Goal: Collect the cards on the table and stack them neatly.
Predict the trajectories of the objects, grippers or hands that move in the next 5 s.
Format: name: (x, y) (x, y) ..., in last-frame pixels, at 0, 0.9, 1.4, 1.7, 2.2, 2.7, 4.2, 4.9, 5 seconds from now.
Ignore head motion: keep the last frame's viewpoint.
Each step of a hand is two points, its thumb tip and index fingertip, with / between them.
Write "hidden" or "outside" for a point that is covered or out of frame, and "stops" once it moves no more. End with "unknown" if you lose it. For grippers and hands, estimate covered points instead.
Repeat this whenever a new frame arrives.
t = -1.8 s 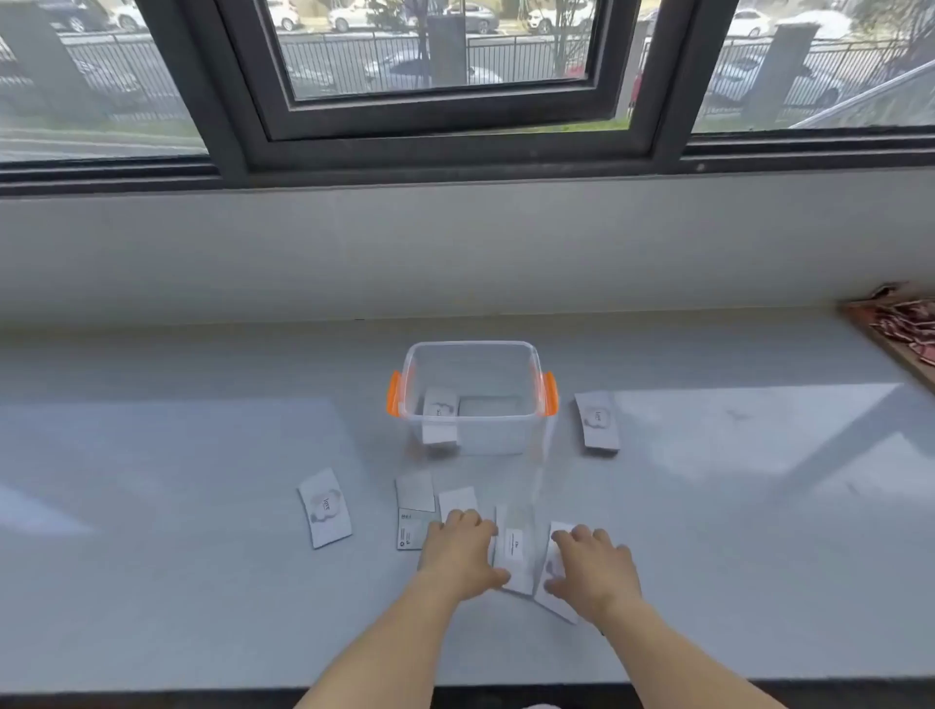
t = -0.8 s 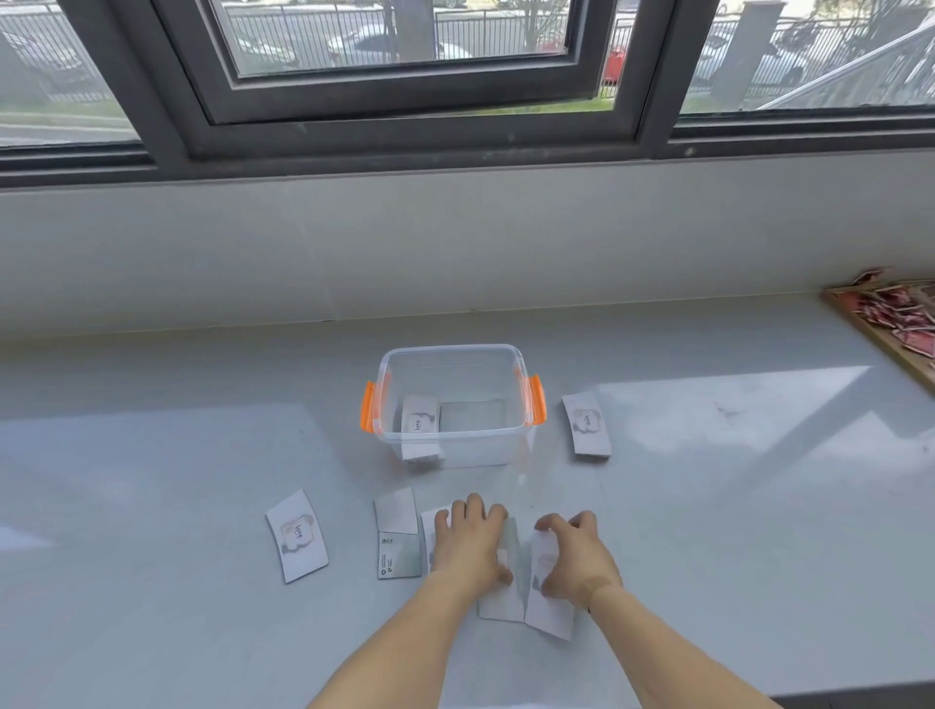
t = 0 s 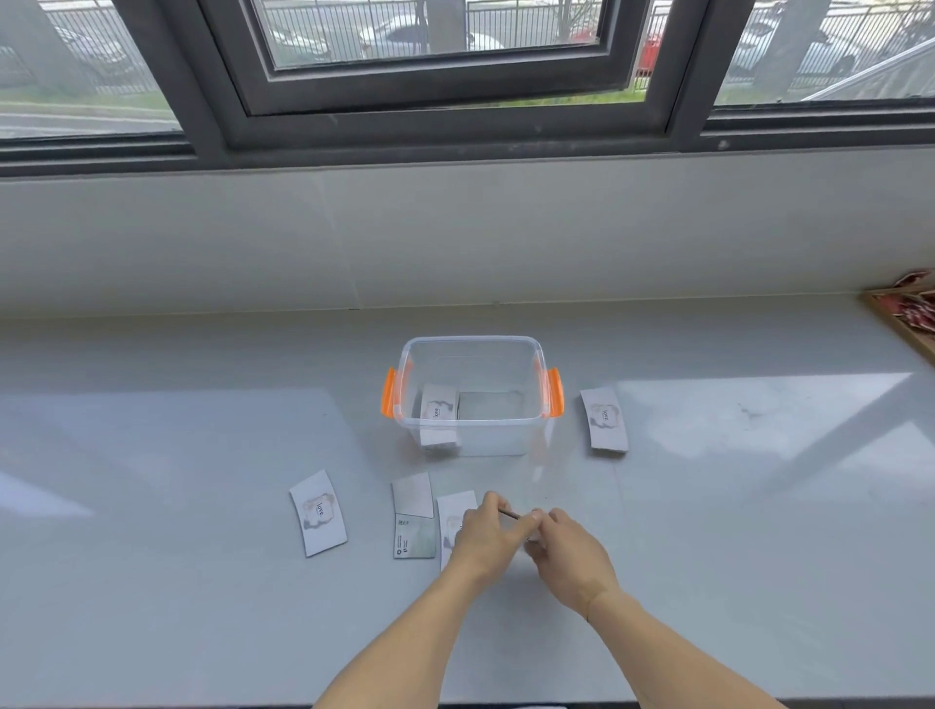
white printed card: (454, 526) (466, 528) (464, 513) (477, 487) hidden hidden hidden hidden hidden
grey-green card: (413, 519) (413, 519) (413, 519) (413, 519) (413, 519) (413, 519) (464, 500) hidden hidden
left hand: (538, 512)/(517, 518) (461, 554)/(466, 481) (450, 487)/(450, 464) (465, 486)/(452, 471) (504, 494)/(491, 508) (506, 503)/(501, 517) (443, 494)/(437, 476) (496, 534)/(490, 512) (493, 539)/(493, 515)
right hand: (532, 538)/(528, 534) (557, 540)/(527, 516) (551, 531)/(525, 510) (547, 535)/(525, 510) (532, 529)/(520, 502) (531, 527)/(517, 511) (528, 528)/(518, 480) (530, 529)/(514, 498) (532, 536)/(517, 513)

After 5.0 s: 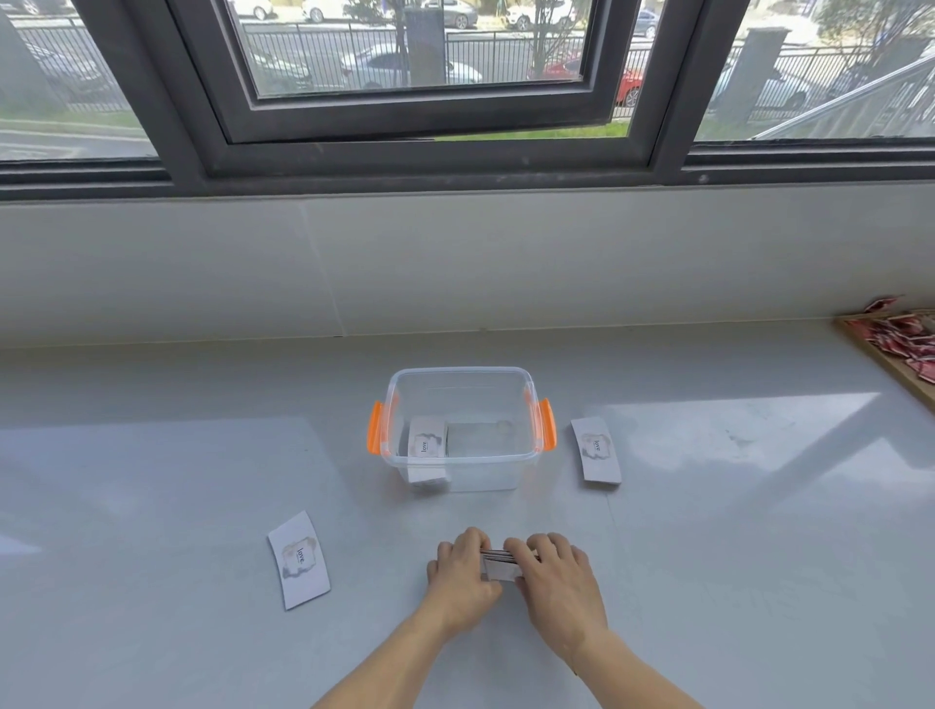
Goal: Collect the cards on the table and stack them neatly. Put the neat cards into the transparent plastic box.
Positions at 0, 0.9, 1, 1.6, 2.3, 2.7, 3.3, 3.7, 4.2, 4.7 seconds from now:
stack of white cards: (501, 564) (497, 564) (496, 562) (500, 564) (494, 567) (493, 575) (510, 565) (590, 493) (608, 452) (594, 428)
white printed card: (298, 560) (308, 556) (313, 557) (468, 543) hidden hidden hidden hidden hidden hidden
left hand: (488, 583)/(486, 557) (298, 588)/(294, 508) (308, 568)/(303, 509) (430, 554)/(435, 550) (456, 568)/(478, 560) (470, 594)/(479, 569) (506, 584)/(497, 546) (585, 537)/(565, 515) (605, 466)/(601, 458) (590, 441)/(582, 439)
right hand: (527, 578)/(512, 553) (528, 570)/(513, 546) (527, 570)/(514, 545) (526, 571)/(517, 518) (525, 572)/(521, 554) (527, 577)/(511, 557) (541, 574)/(533, 551) (598, 519)/(598, 490) (615, 456)/(613, 447) (608, 434)/(604, 429)

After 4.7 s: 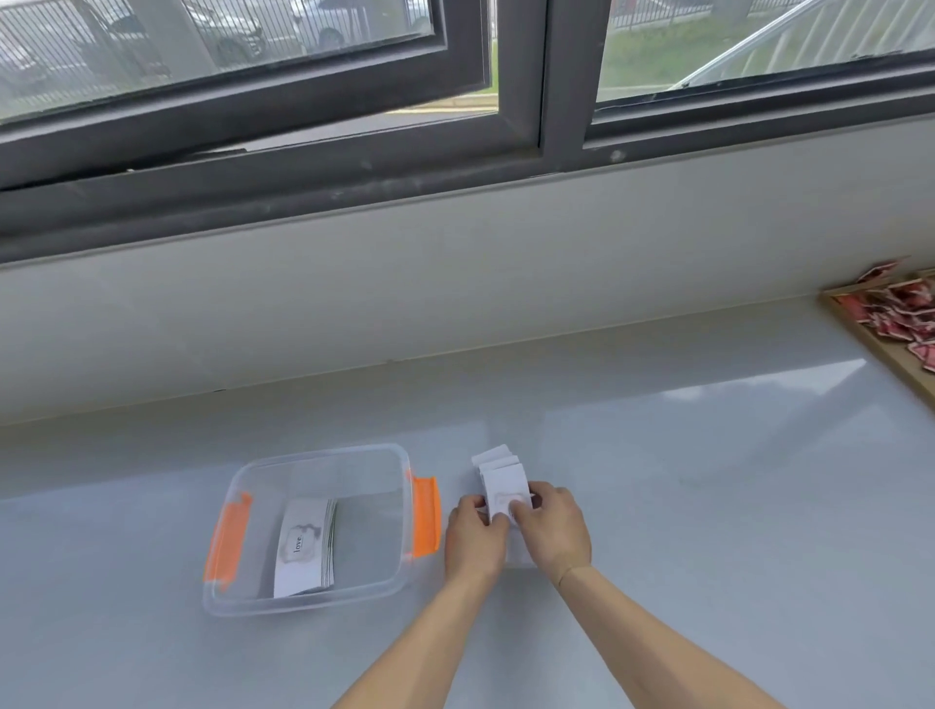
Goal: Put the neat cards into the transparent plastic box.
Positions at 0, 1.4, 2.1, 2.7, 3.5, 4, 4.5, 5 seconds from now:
stack of white cards: (505, 494) (460, 644) outside (319, 700) (330, 702) (361, 695) stops
left hand: (499, 514)/(493, 507) (438, 693)/(435, 695) outside outside/(261, 685) outside/(319, 637) outside/(336, 674) outside/(333, 674) outside/(329, 665)
right hand: (519, 505)/(520, 493) (480, 679)/(473, 628) outside/(312, 691) outside/(328, 682) outside/(353, 696) outside/(375, 648) (379, 690)/(403, 636) outside/(389, 642)

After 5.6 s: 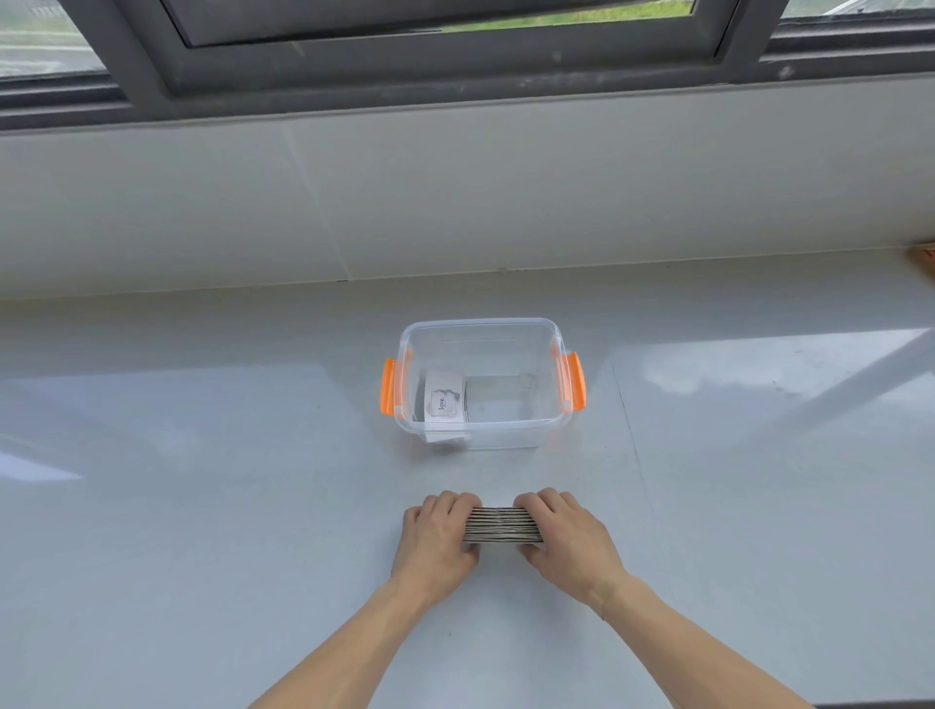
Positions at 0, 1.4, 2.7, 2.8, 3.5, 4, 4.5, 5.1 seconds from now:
stack of white cards: (503, 525) (494, 515) (506, 416) (505, 402) (507, 376) (519, 401) stops
left hand: (474, 539)/(478, 507) (479, 537)/(469, 499) (494, 420)/(497, 401) (495, 404)/(499, 392) (496, 373)/(498, 377) (510, 397)/(513, 402) (511, 395)/(508, 405) (518, 397)/(508, 414)
right hand: (522, 540)/(517, 509) (506, 537)/(508, 504) (498, 417)/(499, 408) (512, 392)/(504, 395) (538, 335)/(543, 307) (547, 339)/(544, 315) stops

